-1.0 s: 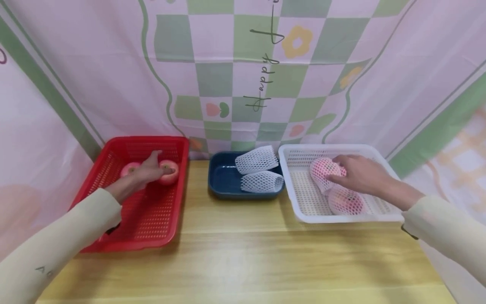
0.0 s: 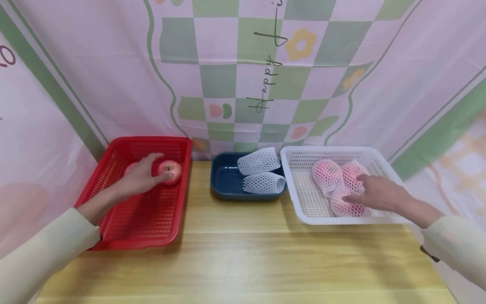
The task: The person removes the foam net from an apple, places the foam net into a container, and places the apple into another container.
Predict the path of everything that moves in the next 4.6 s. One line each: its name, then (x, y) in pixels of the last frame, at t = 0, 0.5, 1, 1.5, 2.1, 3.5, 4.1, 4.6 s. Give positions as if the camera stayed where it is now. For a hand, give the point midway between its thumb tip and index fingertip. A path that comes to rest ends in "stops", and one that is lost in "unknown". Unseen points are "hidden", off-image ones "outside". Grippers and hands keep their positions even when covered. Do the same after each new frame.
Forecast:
red apple: (346, 203) (346, 203) (346, 203) (344, 201) (342, 201) (336, 184) (309, 195) (282, 207)
white foam net: (346, 203) (346, 203) (346, 203) (343, 201) (341, 202) (335, 184) (307, 195) (280, 207)
left hand: (178, 164) (188, 170) (194, 176) (202, 183) (208, 191) (216, 206) (223, 210) (232, 217)
right hand: (362, 189) (364, 200) (362, 202) (357, 206) (353, 211) (346, 192) (316, 198) (293, 206)

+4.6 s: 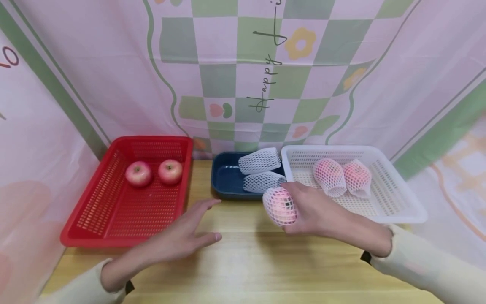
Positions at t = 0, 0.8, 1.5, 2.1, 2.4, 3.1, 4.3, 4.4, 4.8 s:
red apple: (282, 207) (263, 228) (255, 235) (246, 241) (246, 243) (246, 243) (238, 240) (237, 239) (235, 236)
white foam net: (279, 207) (262, 228) (253, 235) (245, 241) (244, 243) (245, 243) (242, 243) (242, 243) (245, 240)
left hand: (231, 216) (240, 231) (243, 230) (245, 230) (246, 232) (247, 235) stops
right hand: (293, 206) (276, 227) (266, 234) (259, 242) (258, 244) (258, 243) (250, 235) stops

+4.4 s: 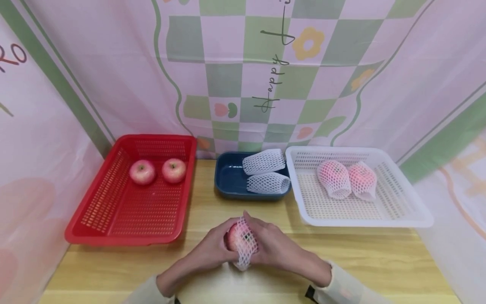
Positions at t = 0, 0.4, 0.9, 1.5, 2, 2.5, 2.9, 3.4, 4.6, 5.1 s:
red apple: (240, 240) (239, 237) (235, 234) (232, 232) (231, 234) (228, 234) (221, 228) (205, 215) (156, 187) (146, 188)
white foam net: (245, 244) (248, 241) (249, 236) (253, 230) (261, 209) (261, 192) (256, 181) (253, 178) (247, 181) (249, 180)
left hand: (254, 238) (253, 236) (249, 232) (249, 229) (247, 232) (244, 232) (237, 226) (220, 210) (165, 179) (161, 180)
right hand: (254, 236) (255, 234) (265, 230) (273, 218) (280, 203) (281, 185) (274, 174) (269, 169) (261, 174) (262, 170)

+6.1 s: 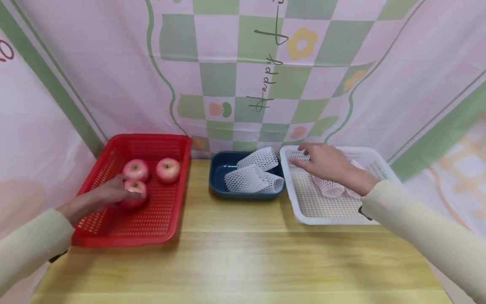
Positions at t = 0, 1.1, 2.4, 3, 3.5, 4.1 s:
red apple: (134, 193) (126, 198) stops
red apple: (327, 180) (327, 180) (321, 171) (320, 171) (319, 171) (320, 166)
white foam net: (329, 185) (329, 185) (322, 177) (320, 176) (319, 177) (318, 171)
left hand: (154, 190) (139, 202) (139, 187) (153, 181) (157, 181) (177, 188)
right hand: (303, 154) (341, 178) (331, 178) (330, 176) (331, 177) (332, 166)

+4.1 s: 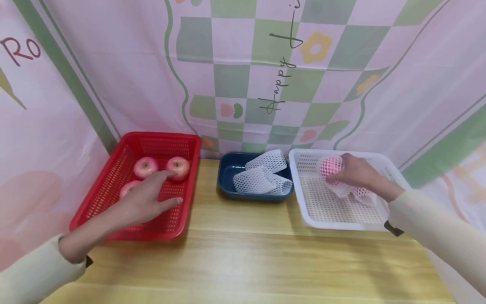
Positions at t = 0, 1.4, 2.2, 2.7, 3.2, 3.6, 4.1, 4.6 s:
red apple: (333, 169) (289, 195) (272, 224) (266, 235) (261, 236) (259, 238) (257, 241) (251, 240)
white foam net: (334, 174) (286, 196) (270, 224) (263, 235) (260, 236) (258, 238) (256, 241) (255, 242)
left hand: (187, 186) (232, 208) (249, 226) (252, 226) (256, 231) (259, 235) (262, 237) (264, 238)
right hand: (341, 170) (298, 198) (282, 224) (276, 235) (274, 236) (272, 238) (270, 239) (264, 237)

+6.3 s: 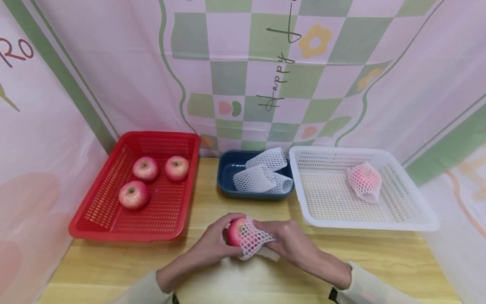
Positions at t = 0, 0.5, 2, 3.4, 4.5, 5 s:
red apple: (241, 233) (238, 233) (195, 212) (162, 187) (171, 190) (172, 191)
white foam net: (256, 239) (264, 238) (268, 177) (245, 154) (239, 159) (238, 157)
left hand: (256, 233) (254, 231) (209, 207) (176, 181) (185, 187) (183, 188)
right hand: (266, 232) (277, 230) (284, 171) (257, 147) (250, 147) (254, 140)

